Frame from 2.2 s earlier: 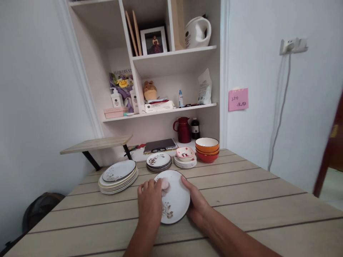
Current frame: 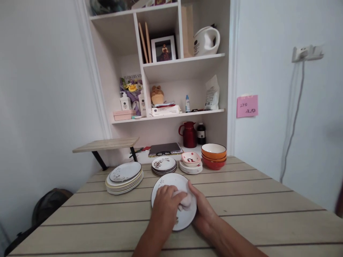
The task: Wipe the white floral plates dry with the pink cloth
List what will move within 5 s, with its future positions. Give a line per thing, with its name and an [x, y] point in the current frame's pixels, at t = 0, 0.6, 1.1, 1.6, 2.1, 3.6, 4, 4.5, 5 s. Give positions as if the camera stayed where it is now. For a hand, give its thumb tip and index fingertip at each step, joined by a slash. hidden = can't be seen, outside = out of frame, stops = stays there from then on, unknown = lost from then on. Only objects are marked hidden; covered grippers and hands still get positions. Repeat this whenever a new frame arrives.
white floral plate: [174, 201] [177, 200] [172, 210] [180, 196] [178, 199] [176, 202] [184, 192] [176, 202] [177, 201]
pink cloth: [183, 200] [171, 191] [167, 188] [187, 202] [168, 190] [173, 190] [185, 199] [165, 190] [185, 199]
left hand: [179, 201]/[187, 195] [167, 194]/[171, 186] [162, 190]/[168, 181] [182, 203]/[190, 196] [162, 192]/[167, 183] [168, 193]/[172, 184] [179, 201]/[185, 194] [160, 192]/[165, 184] [178, 204]/[186, 190]
right hand: [188, 181]/[174, 188] [189, 182]/[178, 186] [183, 186]/[171, 191] [191, 181]/[180, 186] [188, 183]/[179, 186] [187, 183]/[176, 187] [197, 178]/[185, 182] [186, 184]/[178, 188] [187, 183]/[177, 189]

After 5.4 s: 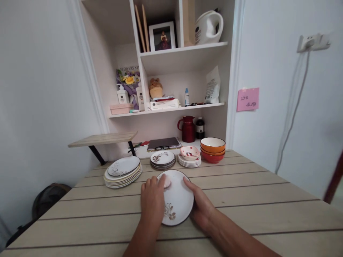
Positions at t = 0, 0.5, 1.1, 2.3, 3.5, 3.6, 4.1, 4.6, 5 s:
white floral plate: [173, 198] [178, 189] [176, 191] [175, 191] [171, 189] [174, 190] [171, 190] [175, 192] [174, 191]
pink cloth: [166, 183] [185, 198] [179, 203] [175, 190] [166, 191] [166, 185] [179, 199] [174, 185] [166, 187]
left hand: [159, 186]/[165, 176] [179, 192]/[175, 170] [166, 184]/[169, 182] [165, 182]/[167, 178] [159, 181]/[163, 178] [162, 181]/[165, 178] [160, 181]/[162, 176] [163, 181]/[166, 175] [163, 181]/[166, 176]
right hand: [183, 179]/[173, 183] [189, 174]/[176, 177] [187, 173]/[175, 181] [186, 203]/[177, 175] [169, 188]/[165, 184] [170, 184]/[164, 178] [187, 194]/[184, 193] [181, 182]/[178, 180] [171, 189]/[169, 184]

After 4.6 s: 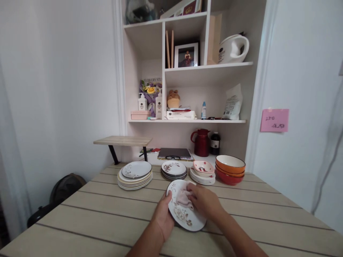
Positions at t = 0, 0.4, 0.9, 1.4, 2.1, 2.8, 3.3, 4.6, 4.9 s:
white floral plate: [186, 206] [185, 205] [185, 206] [186, 207] [186, 207] [187, 208] [186, 206] [188, 210] [191, 212]
pink cloth: [185, 198] [177, 198] [187, 213] [189, 205] [188, 203] [188, 207] [178, 195] [180, 209] [190, 209]
left hand: [175, 191]/[177, 186] [174, 191]/[178, 187] [174, 191]/[176, 186] [174, 190]/[177, 188] [175, 191]/[177, 187] [174, 190]/[179, 188] [174, 190]/[179, 189] [173, 190]/[181, 191] [174, 190]/[183, 192]
right hand: [193, 197]/[189, 193] [182, 202]/[180, 196] [192, 211]/[191, 208] [194, 203]/[194, 199] [193, 201]/[193, 196] [192, 204]/[192, 200] [182, 194]/[183, 191] [181, 205]/[181, 203] [191, 203]/[193, 201]

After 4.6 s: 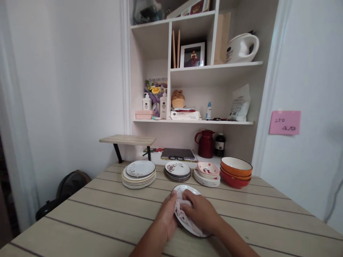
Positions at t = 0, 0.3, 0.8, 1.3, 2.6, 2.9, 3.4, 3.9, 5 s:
pink cloth: [184, 210] [193, 211] [185, 201] [185, 207] [183, 208] [185, 203] [186, 213] [197, 214] [187, 209]
right hand: [185, 206]/[185, 203] [195, 204]/[197, 202] [190, 200]/[191, 196] [187, 209]/[186, 203] [187, 211]/[187, 204] [190, 204]/[190, 198] [192, 213]/[191, 208] [200, 210]/[202, 208] [188, 205]/[188, 200]

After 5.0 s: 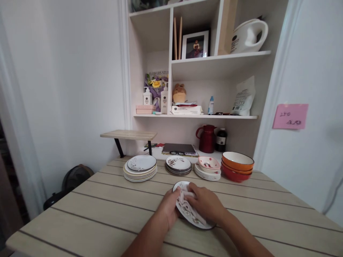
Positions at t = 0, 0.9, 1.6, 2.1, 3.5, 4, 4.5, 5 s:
pink cloth: [187, 201] [192, 202] [191, 201] [187, 198] [188, 204] [198, 211] [191, 201] [189, 207]
right hand: [188, 197]/[189, 193] [193, 197]/[194, 193] [194, 196]/[195, 194] [189, 198]/[189, 194] [189, 200]/[189, 195] [198, 205]/[200, 205] [193, 196]/[194, 193] [190, 200]/[191, 196]

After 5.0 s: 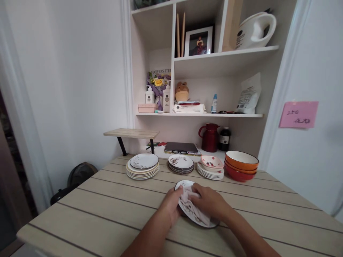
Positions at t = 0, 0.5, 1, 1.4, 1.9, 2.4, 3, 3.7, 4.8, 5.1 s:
pink cloth: [192, 205] [201, 213] [195, 201] [194, 207] [201, 214] [196, 202] [191, 202] [192, 205] [200, 214] [193, 208]
right hand: [193, 198]/[194, 195] [200, 206]/[203, 208] [197, 196]/[198, 194] [194, 203]/[195, 200] [201, 206]/[203, 207] [196, 196]/[197, 195] [191, 195]/[192, 192] [190, 199]/[191, 196] [199, 207]/[202, 207] [193, 203]/[194, 201]

